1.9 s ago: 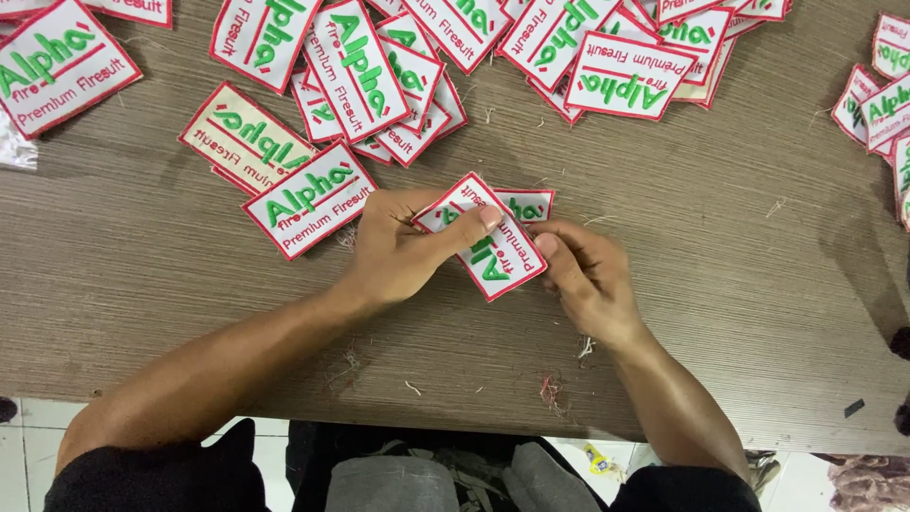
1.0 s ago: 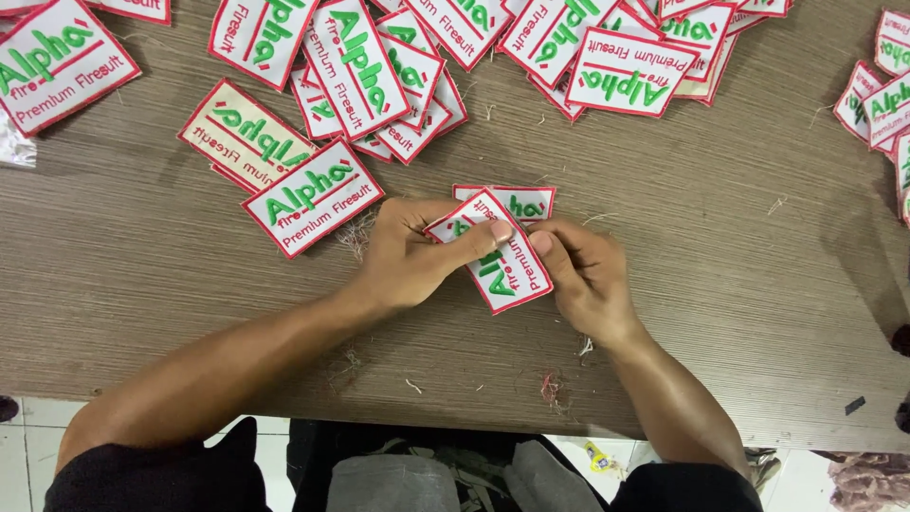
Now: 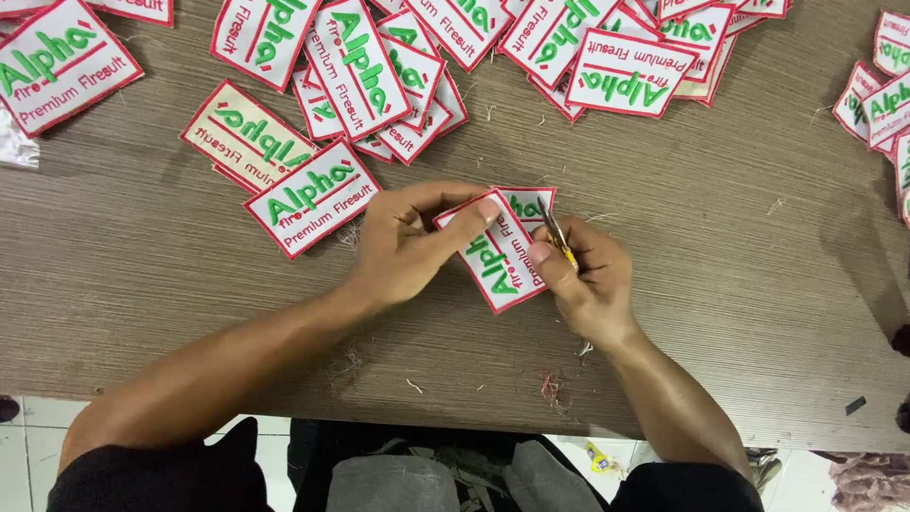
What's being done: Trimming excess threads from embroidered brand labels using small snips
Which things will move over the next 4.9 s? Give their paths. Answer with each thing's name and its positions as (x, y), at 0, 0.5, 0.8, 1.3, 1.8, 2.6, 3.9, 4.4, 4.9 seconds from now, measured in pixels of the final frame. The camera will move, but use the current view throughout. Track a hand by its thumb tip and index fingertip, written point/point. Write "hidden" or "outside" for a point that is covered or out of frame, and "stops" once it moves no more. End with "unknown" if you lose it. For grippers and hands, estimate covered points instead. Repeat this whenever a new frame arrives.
red-bordered Alpha embroidered label: (492, 250) (506, 266) (508, 270) (510, 277) (509, 275) (495, 243) (483, 269) (478, 262) (478, 257)
left hand: (494, 210)/(496, 200) (500, 219)/(504, 204) (501, 223)/(508, 209) (503, 227)/(509, 213) (505, 226)/(510, 208) (505, 231)/(513, 209) (503, 237)/(523, 221) (511, 234)/(520, 222) (509, 232)/(517, 225)
right hand: (536, 245)/(532, 250) (542, 230)/(516, 248) (540, 232)/(516, 253) (541, 230)/(517, 249) (541, 233)/(520, 257) (549, 242)/(533, 235) (559, 249)/(574, 238) (568, 233)/(553, 266) (556, 233)/(554, 260)

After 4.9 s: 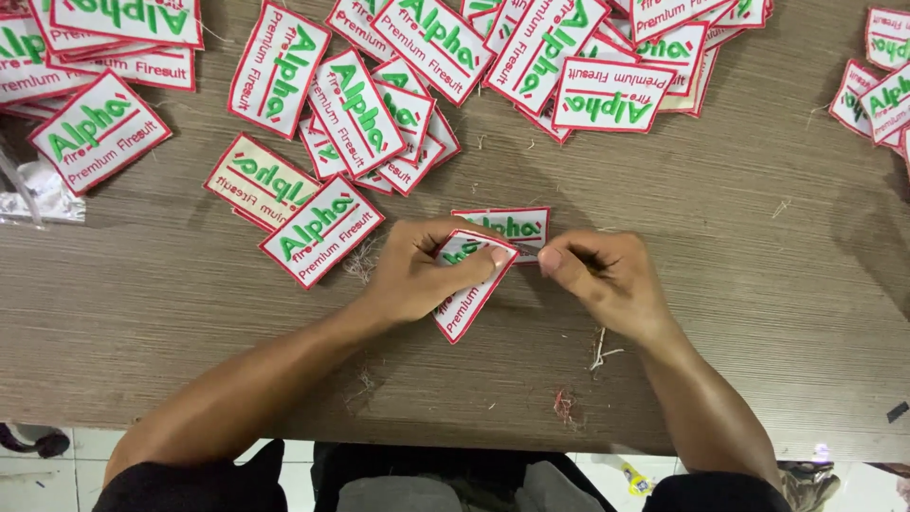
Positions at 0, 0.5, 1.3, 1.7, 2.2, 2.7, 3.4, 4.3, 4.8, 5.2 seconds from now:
red-bordered Alpha embroidered label: (471, 280) (487, 281) (491, 287) (491, 288) (491, 289) (491, 292) (492, 288) (491, 281) (500, 287) (498, 284)
yellow-handled thread snips: (537, 256) (536, 252) (534, 246) (534, 248) (533, 248) (538, 251) hidden hidden (575, 253) (562, 250)
left hand: (498, 254)/(506, 247) (498, 249)/(513, 253) (492, 253)/(507, 257) (491, 251)/(506, 259) (490, 254)/(506, 258) (495, 255)/(492, 279) (490, 251)/(507, 257) (486, 244)/(508, 244) (511, 270)/(526, 249) (507, 257)/(514, 234)
right hand: (547, 252)/(548, 278) (541, 244)/(541, 263) (529, 248)/(535, 270) (534, 249)/(536, 276) (532, 253)/(535, 278) (526, 256)/(532, 281) (537, 245)/(539, 275) (557, 236)/(559, 268) (538, 242)/(535, 243) (544, 255)/(572, 242)

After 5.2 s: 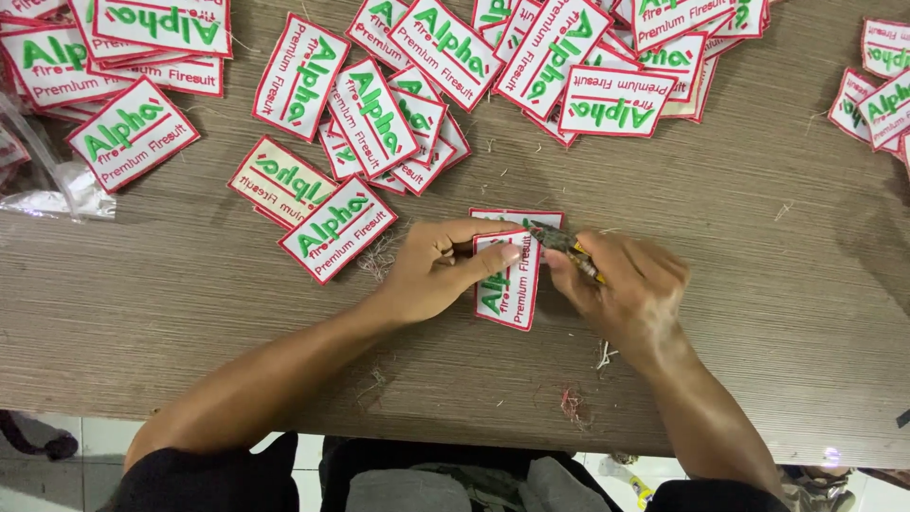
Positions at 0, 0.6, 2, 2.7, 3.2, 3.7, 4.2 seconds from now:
red-bordered Alpha embroidered label: (506, 279) (501, 276) (525, 205) (513, 221) (533, 264) (537, 274) (519, 293)
yellow-handled thread snips: (567, 247) (570, 246) (587, 251) (574, 259) (551, 280) (635, 243) hidden
left hand: (514, 253)/(522, 232) (514, 247)/(525, 225) (516, 258)/(524, 237) (480, 216)/(486, 209) (513, 252)/(515, 232) (510, 260)/(520, 242) (517, 268)/(523, 253)
right hand: (550, 251)/(577, 240) (558, 252)/(579, 246) (559, 241)/(564, 253) (545, 251)/(555, 265) (533, 268)/(550, 241) (606, 226)/(600, 232) (579, 250)/(560, 248)

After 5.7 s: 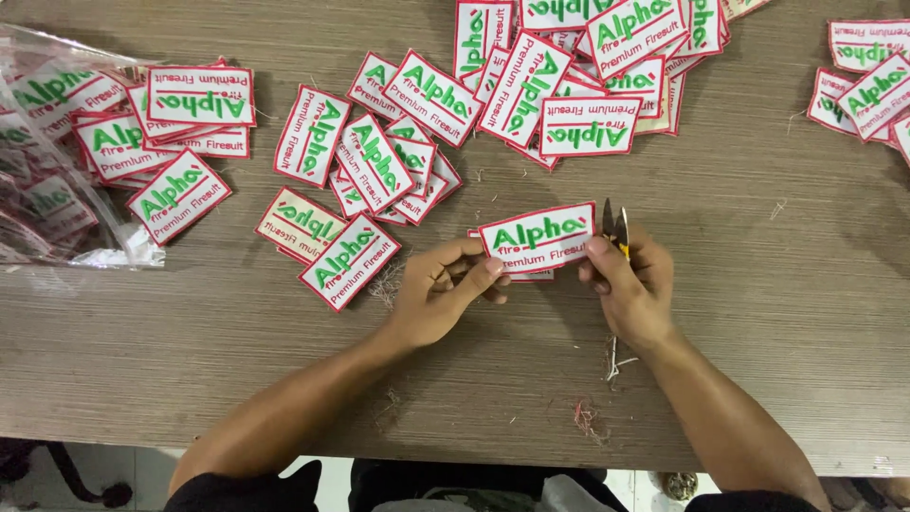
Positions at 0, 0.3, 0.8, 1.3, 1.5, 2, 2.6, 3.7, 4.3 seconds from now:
red-bordered Alpha embroidered label: (537, 239) (541, 245) (534, 257) (524, 261) (522, 264) (538, 271) (538, 268) (508, 254) (493, 239)
yellow-handled thread snips: (617, 236) (617, 239) (581, 268) (534, 266) (533, 267) (587, 274) (592, 261) (576, 279) (579, 266)
left hand: (503, 267)/(509, 256) (502, 268)/(509, 253) (499, 266)/(504, 253) (494, 268)/(506, 260) (492, 270)/(508, 265) (493, 268)/(506, 257) (497, 271)/(498, 250) (501, 274)/(502, 257) (491, 258)/(487, 243)
right hand: (592, 239)/(588, 241) (583, 239)/(587, 239) (567, 288)/(591, 248) (525, 279)/(544, 250) (530, 273)/(542, 257) (547, 276)/(564, 256) (564, 257)/(565, 271) (541, 300)/(559, 265) (521, 300)/(557, 264)

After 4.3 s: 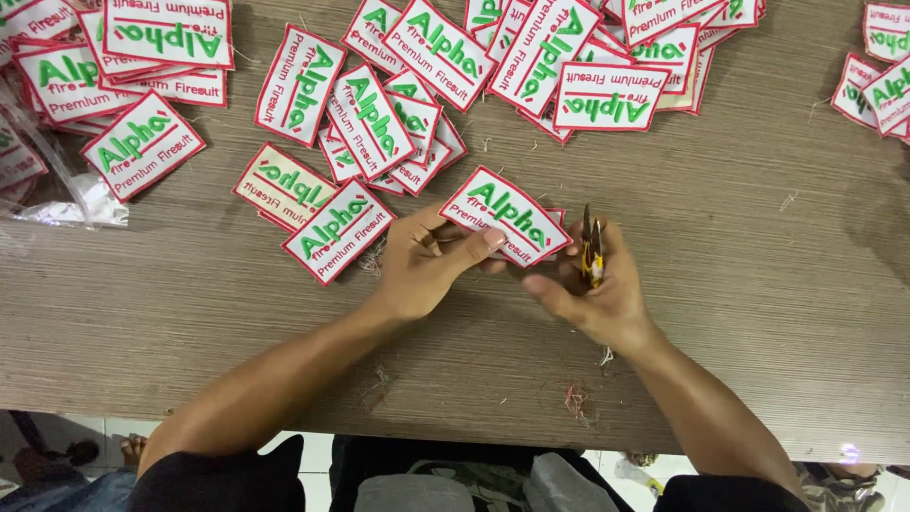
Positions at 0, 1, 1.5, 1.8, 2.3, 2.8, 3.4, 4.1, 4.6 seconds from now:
red-bordered Alpha embroidered label: (505, 216) (512, 202) (474, 215) (468, 211) (465, 208) (465, 206) (466, 209) (488, 232) (506, 265)
yellow-handled thread snips: (591, 250) (598, 240) (589, 263) (557, 258) (557, 255) (564, 258) (568, 240) (576, 231) (630, 247)
left hand: (502, 238)/(497, 220) (476, 208)/(483, 203) (503, 236)/(499, 220) (498, 232)/(495, 219) (492, 227)/(491, 218) (492, 226)/(490, 218) (496, 227)/(492, 219) (517, 254)/(512, 237) (488, 244)/(496, 207)
right hand: (528, 283)/(567, 246) (555, 246)/(564, 238) (564, 282)/(553, 257) (543, 267)/(555, 252) (544, 263)/(550, 256) (541, 258)/(546, 260) (556, 249)/(549, 251) (567, 235)/(568, 244) (557, 245)/(596, 255)

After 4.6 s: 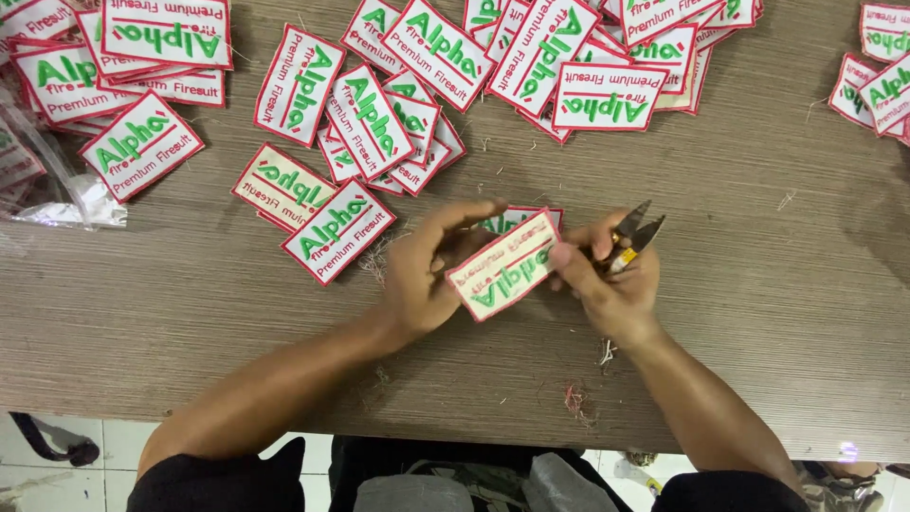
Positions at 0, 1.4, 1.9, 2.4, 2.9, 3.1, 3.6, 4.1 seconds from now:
red-bordered Alpha embroidered label: (505, 265) (538, 209) (541, 227) (532, 258) (531, 246) (526, 253) (520, 267) (524, 262)
yellow-handled thread snips: (628, 246) (546, 255) (533, 257) (563, 269) (592, 263) (569, 253) (562, 250) (561, 248)
left hand: (486, 243)/(495, 206) (482, 233)/(494, 249) (478, 216)/(495, 238) (489, 233)/(491, 253) (512, 258)/(516, 227) (504, 251)/(510, 229) (502, 261)/(510, 240) (503, 256)/(513, 232)
right hand: (555, 245)/(594, 254) (525, 263)/(552, 242) (518, 260)/(547, 247) (528, 256)/(569, 203) (560, 238)/(560, 249) (548, 268)/(574, 241) (539, 254)/(571, 237) (544, 251)/(573, 239)

